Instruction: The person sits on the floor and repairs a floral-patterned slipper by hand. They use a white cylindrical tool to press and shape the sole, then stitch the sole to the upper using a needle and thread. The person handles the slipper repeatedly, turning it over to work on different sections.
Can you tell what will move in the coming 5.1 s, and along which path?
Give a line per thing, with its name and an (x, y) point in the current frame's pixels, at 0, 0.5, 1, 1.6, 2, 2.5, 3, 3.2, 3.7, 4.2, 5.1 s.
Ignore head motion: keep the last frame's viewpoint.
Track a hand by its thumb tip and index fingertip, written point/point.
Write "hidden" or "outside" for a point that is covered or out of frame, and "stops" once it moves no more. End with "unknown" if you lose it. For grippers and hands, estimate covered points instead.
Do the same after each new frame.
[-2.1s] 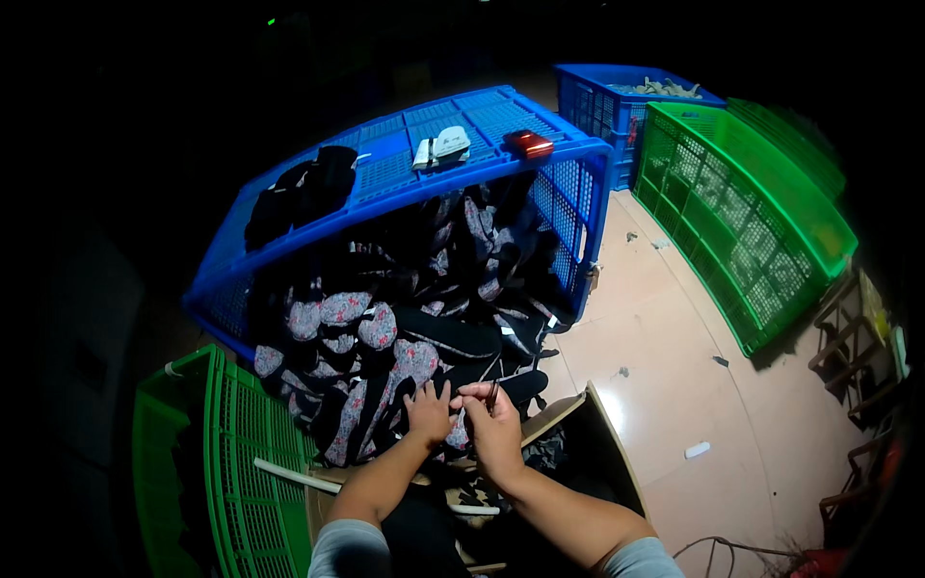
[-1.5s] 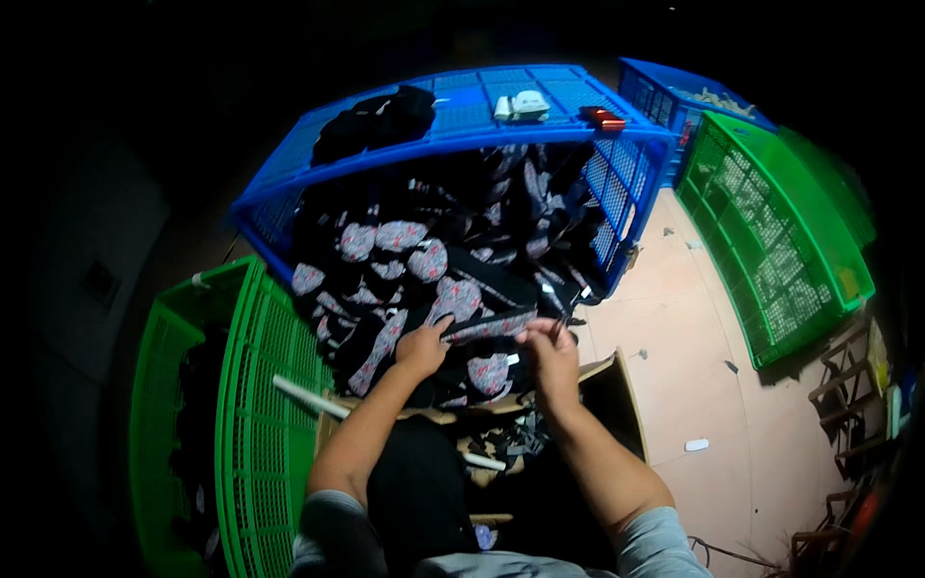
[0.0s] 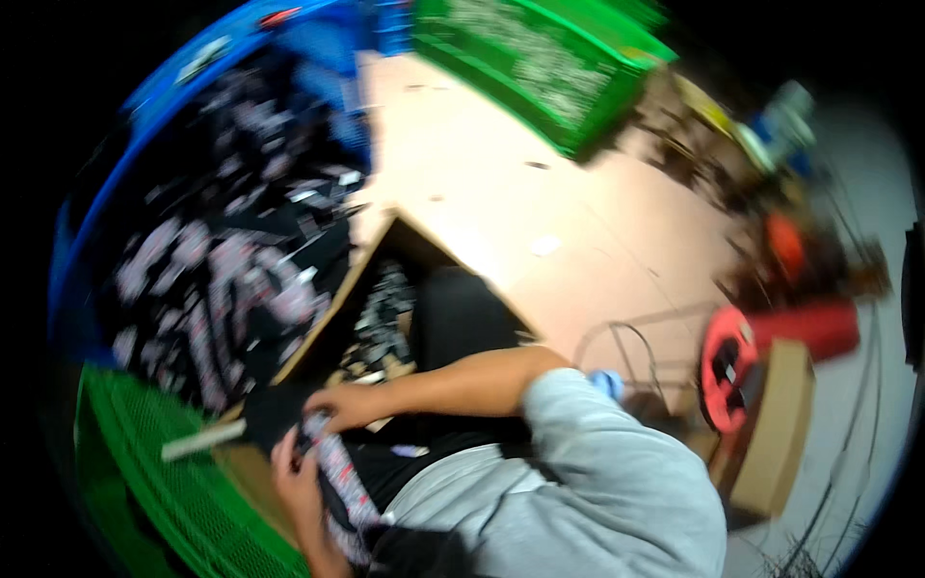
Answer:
left hand: (313, 454)/(297, 431) (283, 439)/(279, 426) (306, 412)/(305, 420) (304, 402)/(309, 404) (306, 400)/(311, 404) (309, 397)/(315, 400) stops
right hand: (329, 438)/(308, 411) (320, 437)/(299, 411) (334, 425)/(321, 403) (337, 396)/(342, 396) (331, 403)/(341, 403) (325, 405)/(335, 404) stops

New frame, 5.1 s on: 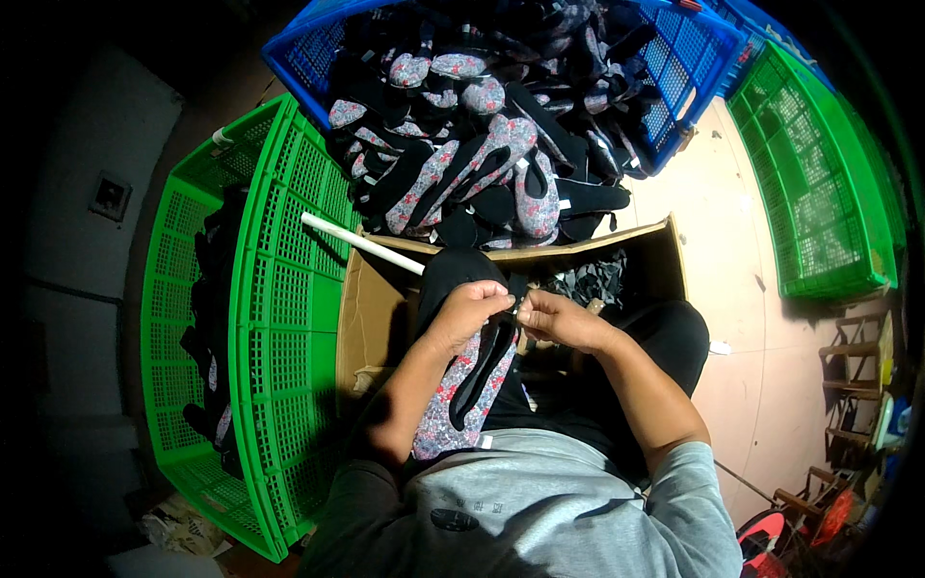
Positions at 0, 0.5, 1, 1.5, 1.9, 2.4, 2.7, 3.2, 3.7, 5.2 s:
left hand: (511, 298)/(510, 305) (509, 299)/(510, 305) (512, 299)/(514, 305) (486, 312)/(489, 301) (498, 341)/(498, 324) (493, 334)/(491, 324) (480, 334)/(477, 326) (493, 329)/(501, 310) (474, 311)/(473, 301) (425, 267)/(424, 256)
right hand: (519, 313)/(527, 323) (519, 316)/(527, 324) (521, 316)/(529, 322) (526, 313)/(535, 323) (526, 313)/(535, 324) (528, 317)/(533, 325) (519, 314)/(521, 319) (516, 311)/(512, 317) (513, 323)/(508, 318) (502, 313)/(516, 289)

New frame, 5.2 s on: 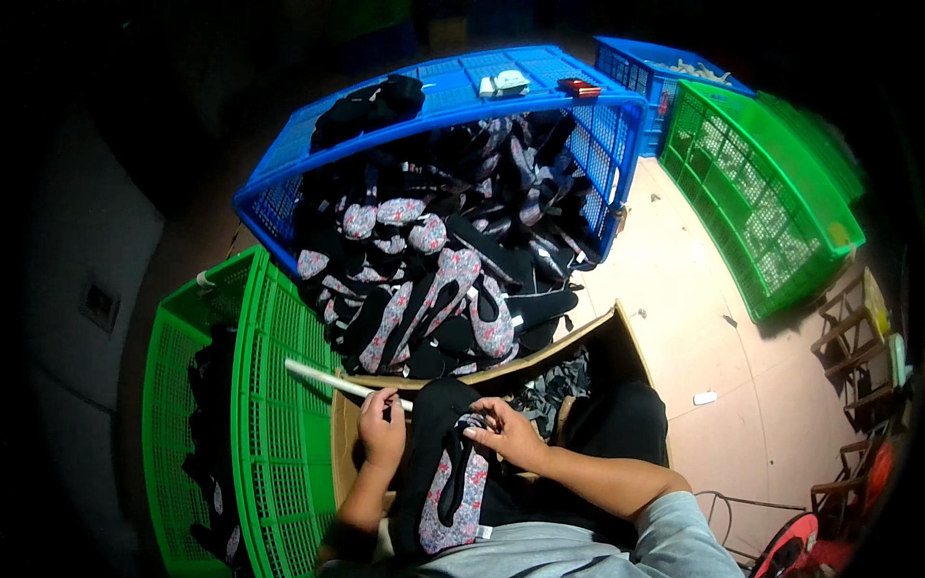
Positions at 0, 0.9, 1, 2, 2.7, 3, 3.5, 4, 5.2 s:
floral slipper with black sole: (458, 486) (462, 472) (462, 479) (472, 446) (482, 405) (483, 401) (486, 402) (469, 424) (449, 481)
white plastic pipe: (384, 399) (346, 407) (347, 387) (491, 273) (518, 264) (528, 267) (533, 257) (510, 230) (255, 318)
small thread snips: (484, 420) (478, 421) (475, 422) (491, 410) (494, 409) (495, 406) (495, 404) (486, 408) (478, 418)
floral slipper with black sole: hidden hidden hidden (560, 184) (564, 172) (564, 171) (565, 168) (563, 132) (314, 178)
left hand: (397, 403)/(394, 393) (333, 412)/(350, 399) (313, 396)/(327, 381) (495, 274)/(486, 256) (525, 258)/(516, 248) (534, 259)/(533, 256) (540, 252)/(536, 247) (516, 251)/(501, 249) (268, 404)/(256, 399)
right hand: (468, 434)/(478, 410) (463, 434)/(473, 414) (462, 435)/(472, 416) (477, 418)/(483, 405) (480, 411)/(480, 403) (484, 410)/(482, 403) (483, 410)/(482, 399) (468, 415)/(474, 402) (458, 432)/(458, 412)

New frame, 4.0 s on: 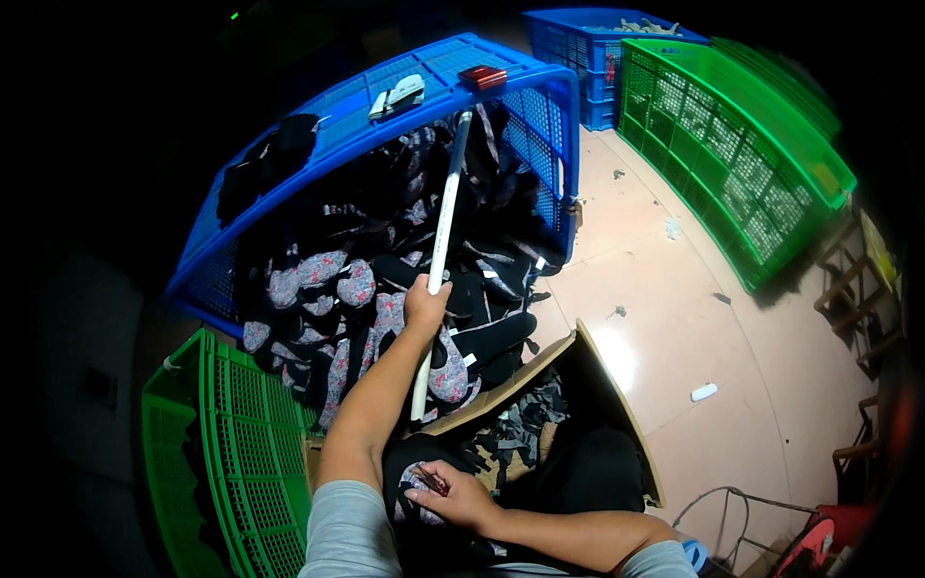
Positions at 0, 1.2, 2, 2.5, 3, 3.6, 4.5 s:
floral slipper with black sole: (415, 499) (405, 554) stops
white plastic pipe: (438, 264) (204, 416) (300, 469) (348, 509) (353, 516) (338, 486) (339, 501)
floral slipper with black sole: (478, 134) (208, 274) (303, 331) (344, 386) (347, 391) (334, 338) (335, 367)
left hand: (450, 285)/(435, 285) (237, 492)/(226, 488) (322, 528)/(313, 522) (370, 541)/(365, 543) (374, 559)/(364, 561) (365, 530)/(362, 534) (362, 539)/(361, 544)
right hand: (409, 493)/(420, 473) (402, 511)/(402, 487) (407, 507)/(407, 485) stops

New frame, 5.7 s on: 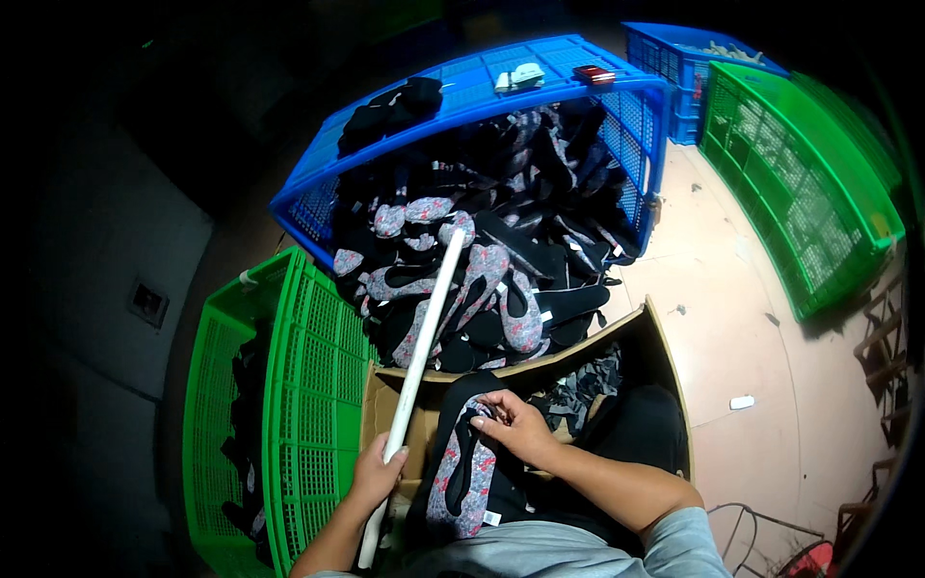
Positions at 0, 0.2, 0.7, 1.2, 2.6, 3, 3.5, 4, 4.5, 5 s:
floral slipper with black sole: (462, 470) (464, 465) (468, 458) (473, 457) (475, 456) (475, 452) (480, 440) (484, 431) (480, 444) (471, 463)
white plastic pipe: (408, 397) (447, 336) (535, 253) (512, 258) (547, 262) (545, 246) (550, 237) (533, 239) (490, 254) (431, 307)
floral slipper with black sole: hidden hidden hidden (538, 135) (558, 139) (561, 144) (559, 146) (555, 150) (548, 138) (533, 173)
left hand: (404, 448)/(399, 437) (430, 408)/(426, 370) (535, 262)/(534, 269) (519, 245)/(521, 255) (551, 252)/(552, 266) (553, 241)/(550, 252) (557, 235)/(552, 242) (539, 254)/(533, 252) (491, 292)/(485, 277) (407, 378)/(402, 355)

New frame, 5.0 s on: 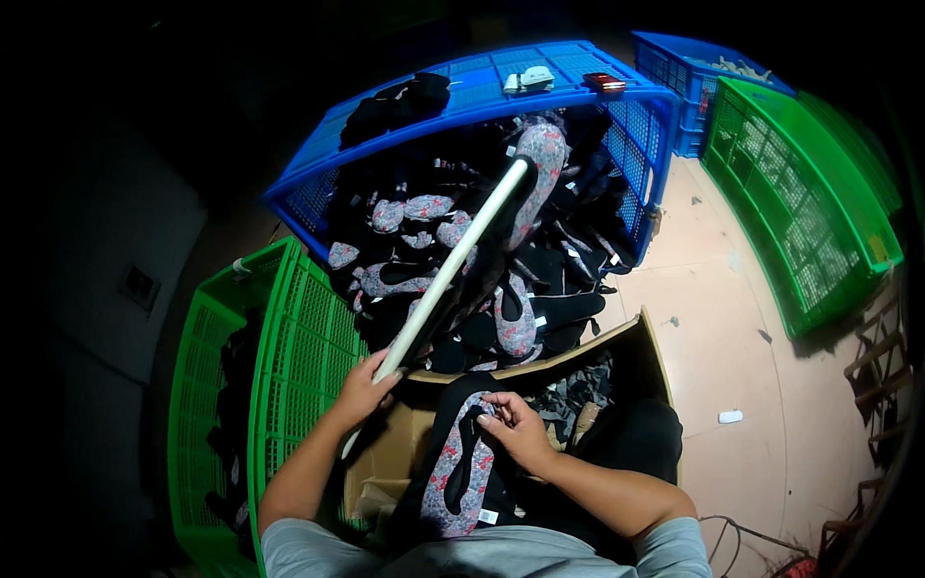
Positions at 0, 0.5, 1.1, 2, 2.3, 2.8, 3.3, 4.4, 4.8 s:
white plastic pipe: (425, 308) (304, 320) (318, 369) (365, 420) (406, 392) (455, 379) (422, 399) (405, 412) (405, 412)
floral slipper with black sole: (535, 178) (388, 192) (414, 251) stops
left hand: (398, 378)/(393, 355) (285, 406)/(272, 379) (293, 420)/(285, 393) (317, 449)/(313, 437) (350, 417)/(349, 400) (388, 405)/(388, 387) (398, 412)/(393, 402) (469, 427)/(459, 400) (469, 416)/(461, 396)

